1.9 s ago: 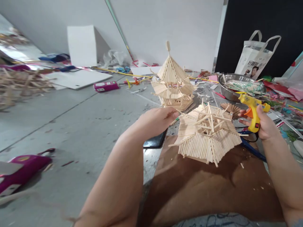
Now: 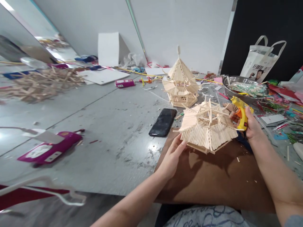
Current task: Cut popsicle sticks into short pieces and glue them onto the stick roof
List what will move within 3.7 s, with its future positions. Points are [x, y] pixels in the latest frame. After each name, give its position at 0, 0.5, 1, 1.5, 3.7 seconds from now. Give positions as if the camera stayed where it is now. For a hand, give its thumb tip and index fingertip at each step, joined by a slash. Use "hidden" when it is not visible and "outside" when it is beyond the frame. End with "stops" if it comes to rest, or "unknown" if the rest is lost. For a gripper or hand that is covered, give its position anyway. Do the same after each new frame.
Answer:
yellow hot glue gun: [241, 110] [239, 110] [238, 113] [245, 110] [245, 117]
stick pavilion with unfinished roof: [208, 126] [207, 126] [202, 128] [200, 124] [200, 120]
left hand: [187, 140]/[188, 133] [169, 131]/[185, 130] [165, 121]/[181, 122] [174, 105]/[190, 109] [166, 86]/[166, 86]
right hand: [247, 105]/[238, 112] [245, 106]/[237, 113] [243, 107]/[234, 115] [248, 107]/[238, 112] [243, 114]/[244, 115]

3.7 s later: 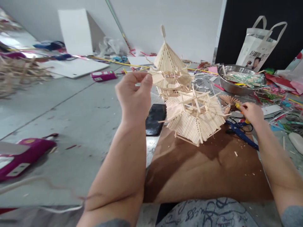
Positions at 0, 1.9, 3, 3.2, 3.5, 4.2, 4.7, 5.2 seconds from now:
yellow hot glue gun: [241, 109] hidden [246, 118] stops
left hand: [149, 78]/[149, 77] [157, 80]/[161, 85] [169, 85]/[170, 91] [170, 86]/[170, 90] [171, 87]/[172, 91] stops
right hand: [240, 107]/[240, 107] [218, 102]/[218, 102] [215, 103]/[212, 106] [214, 103]/[211, 106] [214, 103]/[212, 106] [215, 103]/[211, 106] [215, 103]/[217, 110] [215, 103]/[217, 110]

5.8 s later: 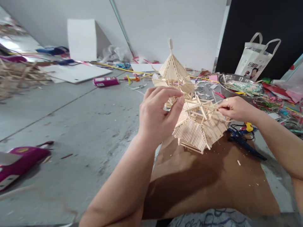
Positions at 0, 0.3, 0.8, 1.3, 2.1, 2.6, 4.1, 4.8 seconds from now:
blue cutting pliers: [241, 139] [241, 139] [241, 139] [241, 139] [242, 136] [268, 133] [260, 140] [236, 149]
long thin wooden stick: [213, 109] [224, 111] [233, 168] [229, 157] [227, 140] [226, 141] [230, 138] [235, 143]
left hand: [182, 99]/[184, 99] [215, 131]/[221, 122] [230, 176]/[228, 175] [226, 160]/[226, 162] [221, 145]/[222, 148] [225, 148]/[227, 150] [228, 149]/[226, 150] [226, 153]/[228, 158]
right hand: [221, 110]/[219, 116] [235, 116]/[230, 120] [236, 173]/[236, 174] [233, 159]/[230, 158] [240, 141]/[242, 138] [261, 135]/[265, 135] [251, 146]/[251, 139] [239, 158]/[234, 144]

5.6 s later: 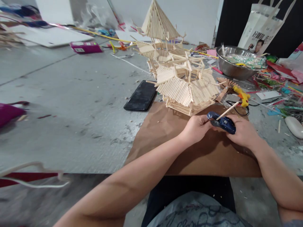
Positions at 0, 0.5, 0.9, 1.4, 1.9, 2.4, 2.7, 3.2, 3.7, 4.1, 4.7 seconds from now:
blue cutting pliers: [223, 123] [224, 123] [223, 122] [226, 123] [223, 122] [226, 126] [227, 127] [224, 123] [223, 123] [238, 131] [232, 131]
long thin wooden stick: [225, 113] [227, 112] [226, 111] [230, 114] [228, 114] [231, 117] [233, 119] [230, 113] [227, 112] [228, 116] [224, 118]
left hand: [213, 122]/[216, 129] [217, 124]/[214, 128] [217, 121]/[212, 129] [222, 123]/[212, 132] [215, 123]/[215, 126] [218, 128]/[218, 133] [222, 129]/[218, 138] [217, 123]/[218, 129] [215, 122]/[214, 128] [222, 127]/[217, 133] [217, 131]/[213, 133]
right hand: [228, 131]/[222, 121] [228, 132]/[226, 124] [227, 131]/[223, 119] [226, 132]/[221, 118] [223, 130]/[223, 118] [227, 135]/[220, 121] [229, 135]/[221, 120] [225, 132]/[223, 120] [225, 132]/[224, 123] [236, 139]/[237, 141] [235, 141]/[240, 145]

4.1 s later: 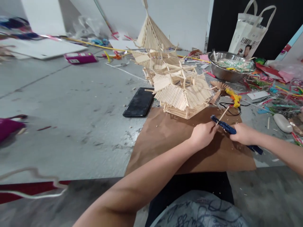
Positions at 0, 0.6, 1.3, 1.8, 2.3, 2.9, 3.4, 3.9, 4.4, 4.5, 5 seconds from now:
blue cutting pliers: [229, 129] [225, 130] [222, 131] [225, 122] [226, 112] [226, 112] [226, 112] [226, 112] [226, 112] [226, 112] [227, 117]
long thin wooden stick: [222, 117] [219, 119] [218, 116] [214, 110] [210, 119] [210, 122] [211, 123] [212, 122] [212, 121] [212, 121] [215, 123]
left hand: [217, 127]/[213, 133] [213, 131]/[209, 133] [205, 127]/[205, 127] [204, 120]/[207, 123] [208, 121]/[203, 125] [208, 123]/[203, 128] [208, 124]/[202, 130] [212, 121]/[201, 130] [208, 116]/[209, 121] stops
right hand: [230, 137]/[231, 139] [230, 139]/[234, 142] [228, 136]/[219, 138] [227, 128]/[230, 119] [212, 119]/[211, 118] [213, 122]/[215, 125] [213, 124]/[216, 128] [213, 124]/[215, 130] [212, 120]/[210, 118] [213, 119]/[210, 117] [228, 126]/[234, 121]

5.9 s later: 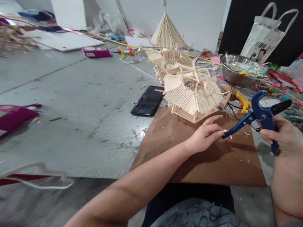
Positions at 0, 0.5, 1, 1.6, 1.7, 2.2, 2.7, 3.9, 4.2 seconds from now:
blue cutting pliers: [260, 117] [249, 116] [229, 126] [226, 128] [227, 128] [227, 128] [226, 128] [237, 119] [236, 121]
short wooden stick piece: [224, 131] [228, 135] [220, 126] [220, 126] [220, 126] [220, 127] [220, 127] [219, 123] [221, 127]
left hand: [223, 133]/[223, 138] [228, 137]/[225, 143] [219, 126]/[220, 130] [218, 128]/[219, 134] [218, 129]/[218, 134] [218, 129]/[221, 133] [218, 129]/[222, 133] [222, 124]/[220, 129] [225, 130]/[220, 133]
right hand: [258, 130]/[261, 123] [248, 126]/[236, 118] [231, 134]/[229, 123] [227, 135]/[227, 126] [227, 135]/[226, 125] [229, 136]/[227, 126] [230, 136]/[227, 126] [237, 126]/[238, 117] [232, 128]/[237, 118]

